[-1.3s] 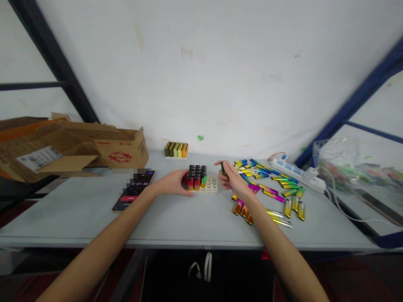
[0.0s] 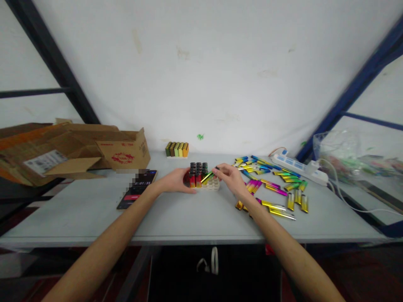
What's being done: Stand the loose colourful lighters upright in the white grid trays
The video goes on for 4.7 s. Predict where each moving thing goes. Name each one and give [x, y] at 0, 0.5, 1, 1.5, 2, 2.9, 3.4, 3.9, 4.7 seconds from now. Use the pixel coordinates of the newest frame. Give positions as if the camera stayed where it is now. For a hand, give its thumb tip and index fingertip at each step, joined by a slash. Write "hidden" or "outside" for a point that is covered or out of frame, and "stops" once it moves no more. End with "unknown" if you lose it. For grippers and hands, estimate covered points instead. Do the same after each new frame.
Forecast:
green and gold lighter: [293, 180] [293, 180] [293, 180] [291, 180] [290, 180] [260, 162] [222, 163] [222, 169] [218, 170]
right hand: [212, 171]/[214, 173] [202, 178]/[209, 178] [200, 184]/[210, 181] [281, 168]/[276, 166] [296, 182]/[285, 176] [261, 164]/[255, 163] [216, 159]/[218, 164] [219, 162]/[222, 173] [215, 164]/[215, 165]

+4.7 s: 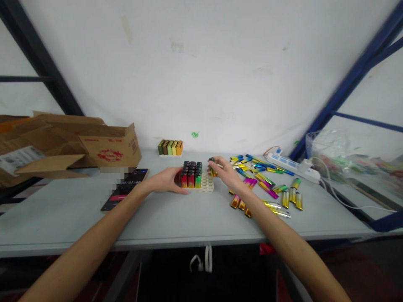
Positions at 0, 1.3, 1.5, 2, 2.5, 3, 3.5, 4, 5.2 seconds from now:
green and gold lighter: [280, 189] [280, 189] [286, 187] [291, 178] [262, 168] [225, 163] [230, 168] [213, 174] [205, 168]
right hand: [210, 162]/[210, 163] [284, 187]/[278, 183] [282, 189]/[274, 187] [283, 180]/[283, 179] [256, 166]/[249, 167] [218, 160]/[217, 167] [222, 166]/[228, 175] [209, 168]/[211, 169] [258, 173]/[257, 173]

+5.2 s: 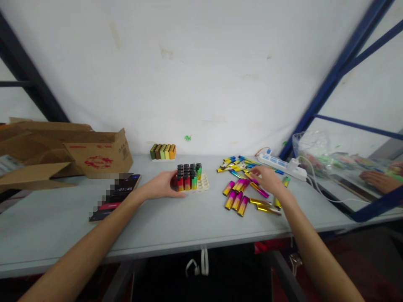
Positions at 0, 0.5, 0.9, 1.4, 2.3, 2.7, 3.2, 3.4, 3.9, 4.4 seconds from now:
green and gold lighter: [258, 177] [258, 170] [234, 150] [210, 168] [211, 170] [209, 170] [200, 176] stops
right hand: [250, 174]/[249, 174] [254, 171]/[256, 170] [236, 149]/[234, 148] [209, 163]/[205, 165] [211, 162]/[207, 174] [209, 164]/[209, 164] [200, 170]/[206, 173] [199, 173]/[205, 174] [216, 176]/[217, 177] [257, 172]/[255, 172]

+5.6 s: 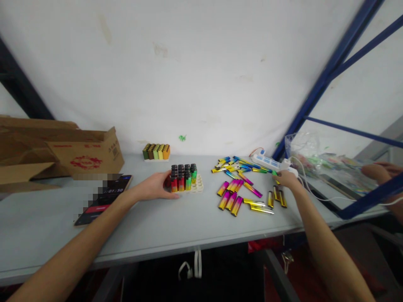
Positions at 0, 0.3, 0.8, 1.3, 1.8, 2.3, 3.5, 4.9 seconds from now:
green and gold lighter: [271, 176] [259, 166] [213, 161] [211, 163] [192, 178] stops
green and gold lighter: [282, 198] [282, 198] [282, 198] [282, 198] [282, 198] [282, 198] [282, 199] [237, 158]

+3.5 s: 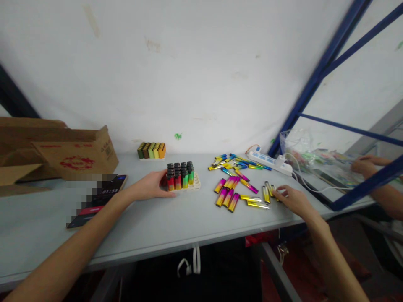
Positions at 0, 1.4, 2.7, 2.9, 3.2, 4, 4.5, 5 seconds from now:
green and gold lighter: [277, 195] [233, 155] [208, 168] [205, 169] [200, 176] [191, 181] stops
right hand: [273, 191]/[276, 192] [236, 149]/[235, 152] [206, 161]/[208, 173] [206, 162]/[201, 167] [200, 169]/[202, 170] [187, 182]/[194, 179] [222, 169]/[224, 169] [260, 178]/[260, 177]

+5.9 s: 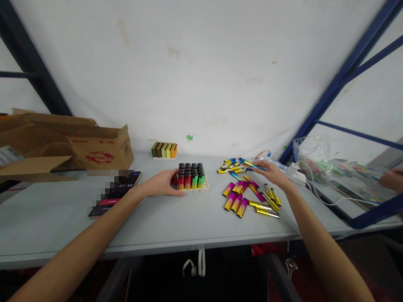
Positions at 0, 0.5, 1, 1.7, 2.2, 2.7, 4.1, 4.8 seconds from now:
blue and gold lighter: [254, 166] [219, 158] [217, 166] [219, 170] [212, 166] [206, 174] stops
right hand: [252, 169]/[252, 167] [222, 155]/[221, 155] [214, 162]/[212, 164] [216, 162]/[218, 173] [210, 165]/[209, 165] [203, 173]/[204, 170] [220, 161]/[218, 168] [220, 164]/[222, 173]

